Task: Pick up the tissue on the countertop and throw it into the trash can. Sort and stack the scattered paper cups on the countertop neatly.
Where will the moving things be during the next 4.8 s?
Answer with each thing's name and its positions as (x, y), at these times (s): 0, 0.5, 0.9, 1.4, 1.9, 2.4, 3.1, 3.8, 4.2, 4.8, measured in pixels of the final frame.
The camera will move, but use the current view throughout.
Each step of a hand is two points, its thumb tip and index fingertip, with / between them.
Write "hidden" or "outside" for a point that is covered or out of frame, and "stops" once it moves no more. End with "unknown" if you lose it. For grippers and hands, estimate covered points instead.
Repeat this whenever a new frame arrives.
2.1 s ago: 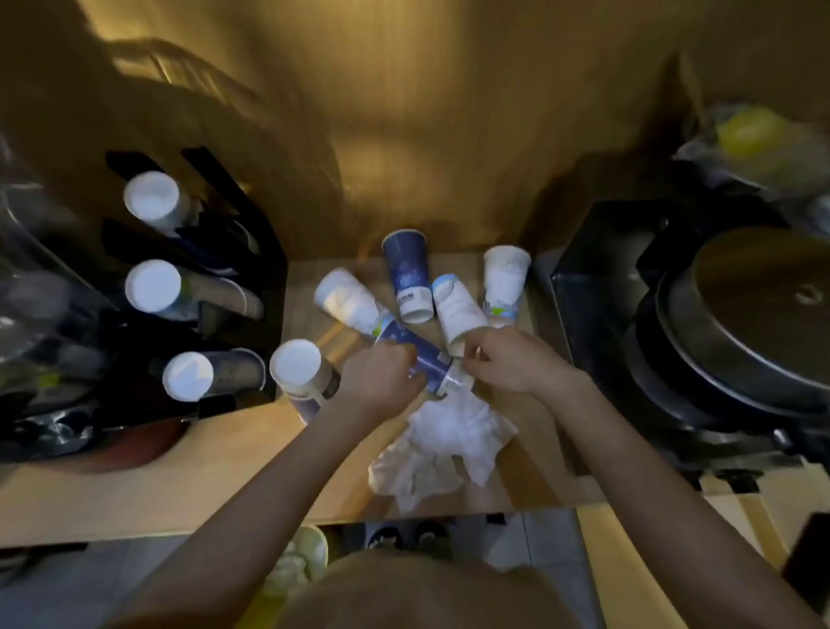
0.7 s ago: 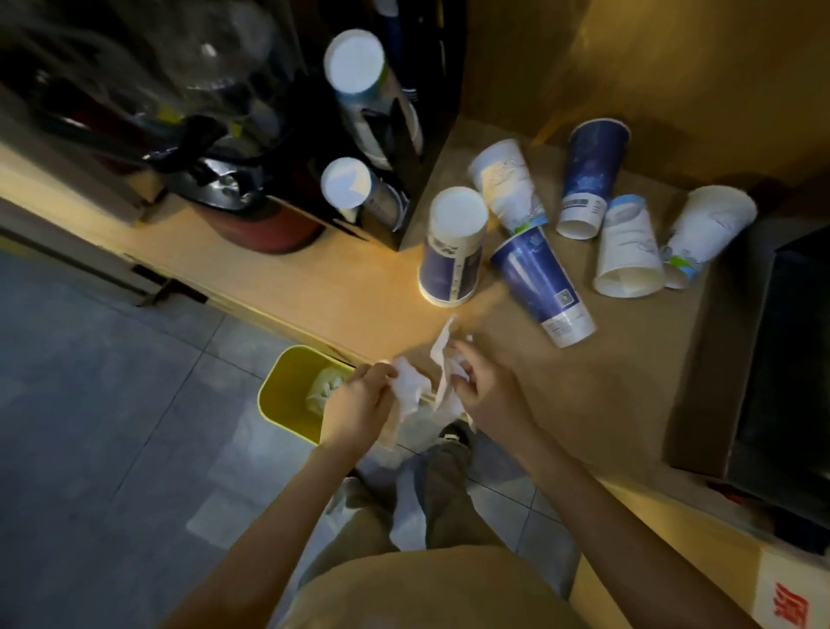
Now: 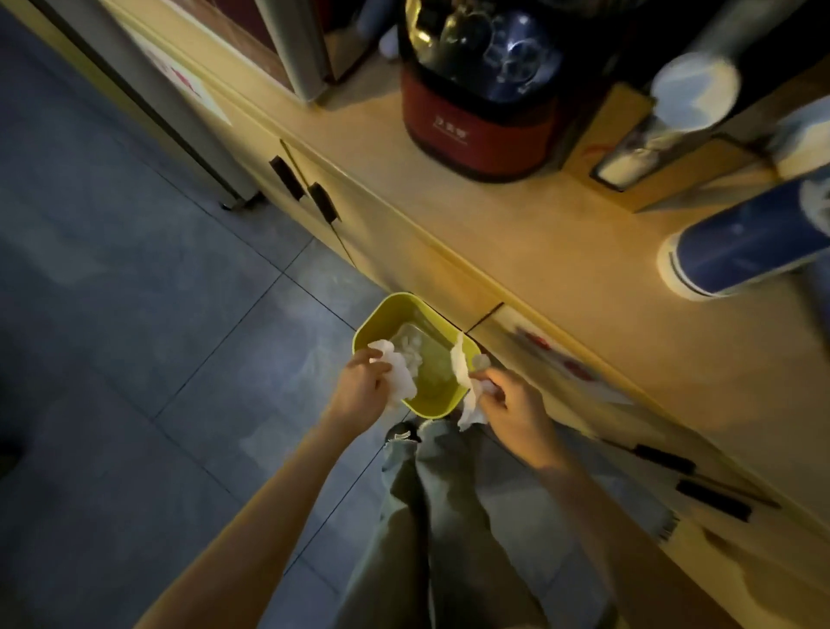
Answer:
crumpled white tissue: (394, 371) (422, 378) (428, 391) (421, 367) (421, 367) hidden hidden hidden hidden hidden
crumpled white tissue: (468, 383) (441, 376) (437, 369) (435, 361) (435, 361) hidden hidden hidden hidden hidden
left hand: (379, 374)/(388, 366) (409, 375)/(417, 370) (418, 386)/(419, 382) (409, 362)/(407, 372) (471, 265)/(460, 264) outside outside outside outside outside
right hand: (484, 392)/(471, 378) (447, 377)/(444, 374) (448, 371)/(441, 366) (435, 347)/(433, 351) (531, 273)/(528, 273) outside outside outside outside outside

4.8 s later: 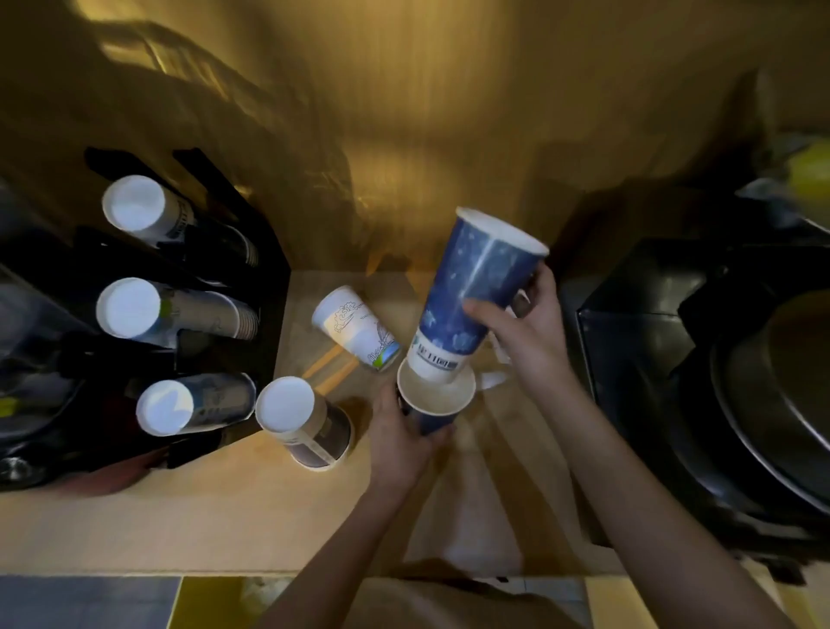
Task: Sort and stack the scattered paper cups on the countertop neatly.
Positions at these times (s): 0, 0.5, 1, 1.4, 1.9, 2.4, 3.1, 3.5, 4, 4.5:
blue paper cup: (434, 397) (429, 428) (435, 419) (524, 426) (533, 436) stops
blue paper cup: (472, 293) (443, 392) (447, 397) (553, 407) (564, 413) stops
white printed paper cup: (472, 342) (472, 342) (472, 342) (472, 342) (472, 342) (472, 342) (473, 338) (493, 347) (443, 361) (434, 380)
white printed paper cup: (524, 309) (524, 309) (524, 309) (524, 309) (524, 309) (524, 309) (519, 312) (513, 273) (479, 273) (441, 343)
left hand: (455, 431)/(412, 371) (450, 445)/(413, 387) (458, 442)/(419, 376) (559, 455)/(531, 383) (555, 472)/(537, 390) (468, 357)/(473, 325) (459, 389)/(494, 365) (499, 374)/(486, 309) (464, 392)/(431, 343) (456, 394)/(420, 344)
right hand: (465, 306)/(509, 253) (427, 441)/(490, 356) (437, 432)/(476, 373) (583, 413)/(583, 380) (606, 388)/(597, 384) (553, 298)/(553, 303) (504, 298)/(540, 299) (504, 266)/(541, 255) (472, 312)/(518, 241) (443, 380)/(460, 307)

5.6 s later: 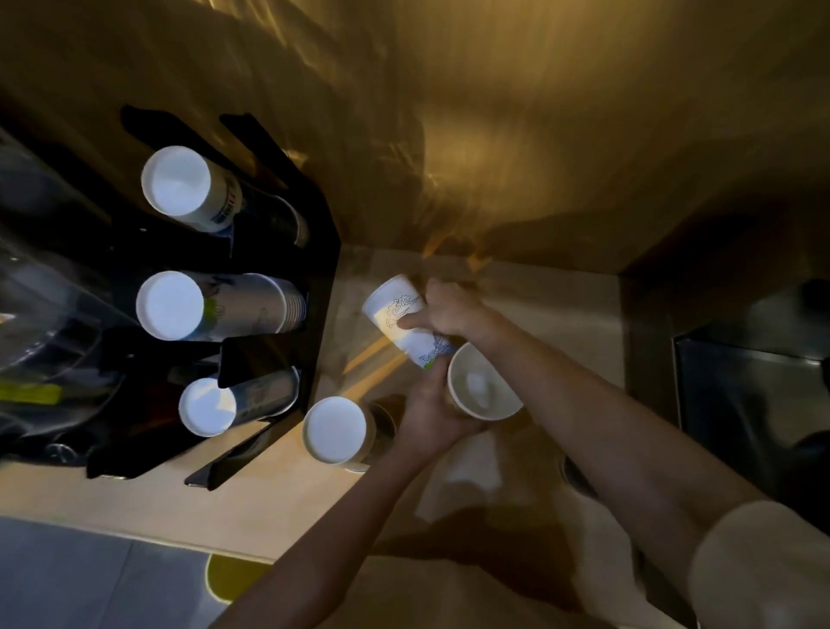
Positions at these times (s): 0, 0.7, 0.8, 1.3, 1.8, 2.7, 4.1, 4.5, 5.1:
white printed paper cup: (475, 389) (479, 388) (478, 387) (468, 399) (477, 405) (489, 446) stops
white printed paper cup: (485, 381) (489, 378) (489, 376) (469, 390) hidden hidden hidden hidden hidden
white printed paper cup: (405, 320) (422, 257) (441, 243) (499, 356) (490, 377) (501, 418) (513, 432) stops
blue paper cup with white stripe: (348, 432) (348, 432) (348, 432) (348, 432) (348, 432) (348, 432) (373, 418) (442, 394) (526, 459)
left hand: (504, 420)/(469, 351) (491, 426)/(468, 358) (495, 428)/(468, 359) (505, 432)/(472, 354) (508, 437)/(470, 364) (512, 482)/(474, 398) (329, 429)/(326, 399) (370, 406)/(351, 321) (466, 423)/(427, 298)
right hand: (397, 322)/(426, 298) (415, 290)/(445, 234) (434, 281)/(465, 228) (489, 417)/(515, 331) (486, 432)/(509, 350) (556, 423)/(547, 410) (408, 441)/(392, 354) (517, 397)/(526, 319) (478, 454)/(479, 327)

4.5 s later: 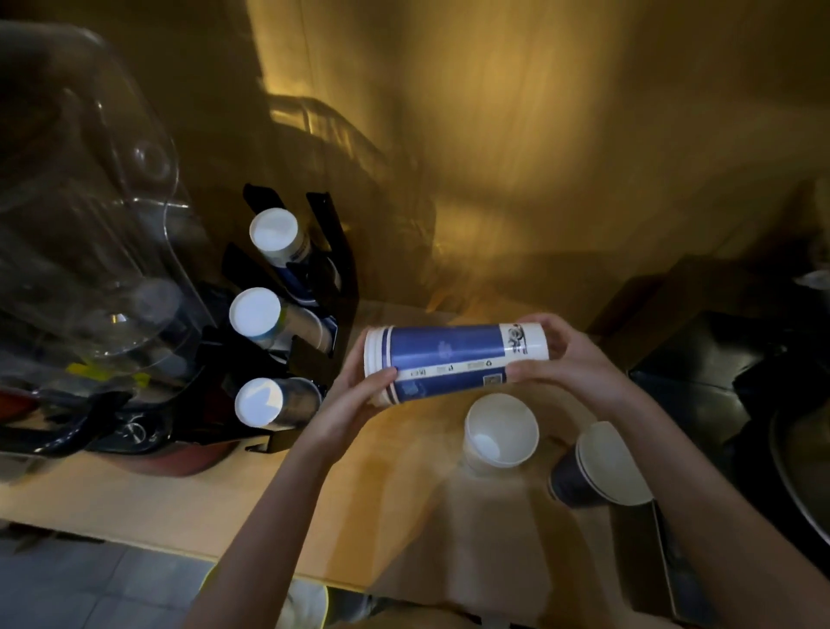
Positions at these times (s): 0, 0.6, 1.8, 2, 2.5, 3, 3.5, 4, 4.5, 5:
blue paper cup with white stripe: (456, 359) (514, 374) (684, 459) (653, 470) (691, 481) (691, 481) (691, 481) (691, 481) (691, 481) hidden
blue paper cup: hidden hidden (525, 403) (525, 403) (552, 405) (569, 433) (600, 402) (701, 358) (658, 446) (614, 457)
white printed paper cup: hidden hidden hidden hidden hidden hidden (487, 401) (496, 365) (521, 388) (515, 398)
left hand: (404, 375)/(385, 329) (474, 369)/(444, 306) (468, 395)/(481, 392) (471, 397)/(479, 394) (511, 402)/(493, 385) (553, 434)/(501, 359) (487, 371)/(485, 366) (441, 352)/(489, 367) (470, 376)/(511, 389) (467, 384)/(492, 391)
right hand: (507, 376)/(510, 327) (481, 410)/(480, 322) (607, 476)/(699, 425) (589, 483)/(661, 433) (579, 469)/(622, 387) (518, 459)/(538, 382) (543, 437)/(547, 366) (630, 395)/(742, 329) (605, 464)/(697, 432) (578, 489)/(663, 449)

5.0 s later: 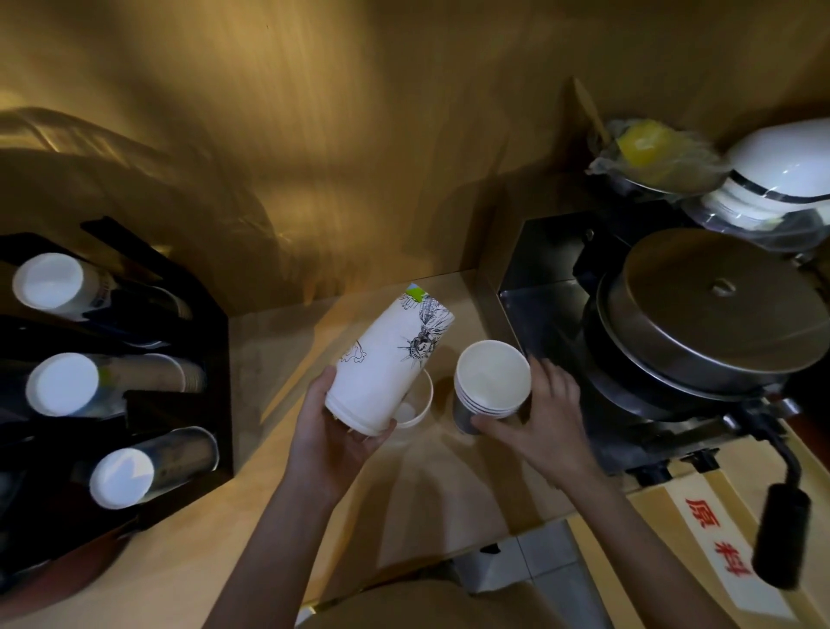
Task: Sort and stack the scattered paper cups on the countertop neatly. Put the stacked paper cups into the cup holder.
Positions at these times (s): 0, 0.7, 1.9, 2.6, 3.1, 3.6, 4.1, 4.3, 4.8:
white printed paper cup: (407, 423) hidden hidden hidden (318, 349) (113, 376) outside (12, 521) (106, 484)
white printed paper cup: (389, 361) (367, 367) (397, 379) (404, 399) (305, 388) hidden hidden hidden hidden
left hand: (339, 366)/(365, 363) (351, 359)/(311, 318) (423, 404)/(402, 343) (423, 433)/(397, 358) (345, 391)/(263, 347) (151, 472)/outside outside outside (124, 493)/(49, 465)
right hand: (474, 417)/(531, 352) (369, 415)/(366, 324) (369, 445)/(389, 365) (401, 446)/(392, 428) (334, 353)/(284, 394) (59, 515)/(90, 394) (69, 556)/(36, 451) (91, 528)/(45, 441) (108, 543)/(102, 453)

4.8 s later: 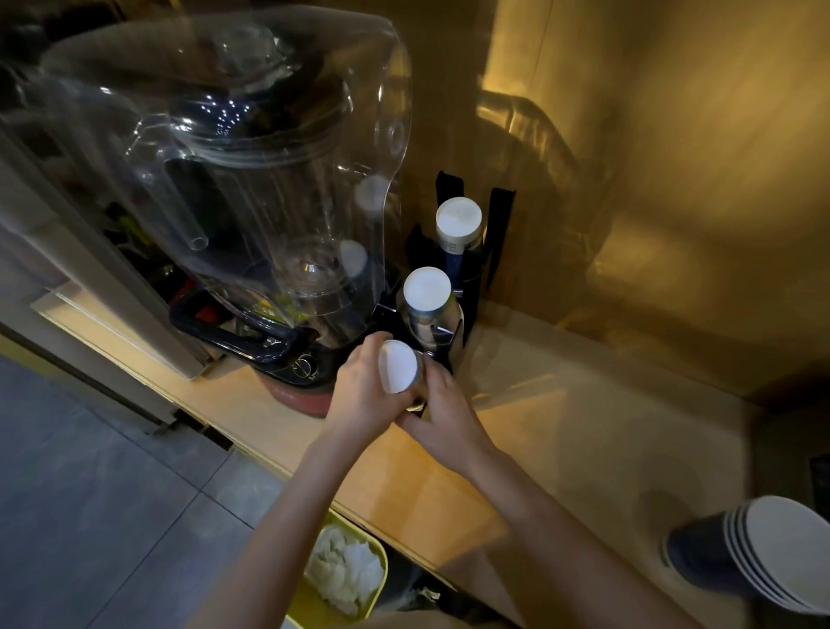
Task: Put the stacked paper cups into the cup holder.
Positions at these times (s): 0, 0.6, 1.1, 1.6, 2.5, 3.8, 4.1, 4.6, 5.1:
blue paper cup: (705, 553) (705, 553) (705, 553) (705, 553) (777, 477) (467, 176) (465, 210) (468, 228) hidden
blue paper cup: (788, 551) (788, 551) (788, 551) (788, 551) (739, 497) hidden hidden hidden hidden
left hand: (420, 387)/(394, 335) (415, 390)/(397, 330) (508, 359)/(508, 358) (742, 551)/(772, 480) (795, 570)/(788, 433) (499, 156)/(463, 72) (485, 190)/(463, 150) (483, 208)/(463, 168) (516, 184)/(486, 158)
right hand: (390, 411)/(413, 348) (399, 411)/(416, 348) (559, 387)/(553, 391) outside (803, 511)/(715, 474) (441, 233)/(481, 170) (462, 248)/(478, 210) (490, 224)/(477, 238) (741, 77)/(708, 63)

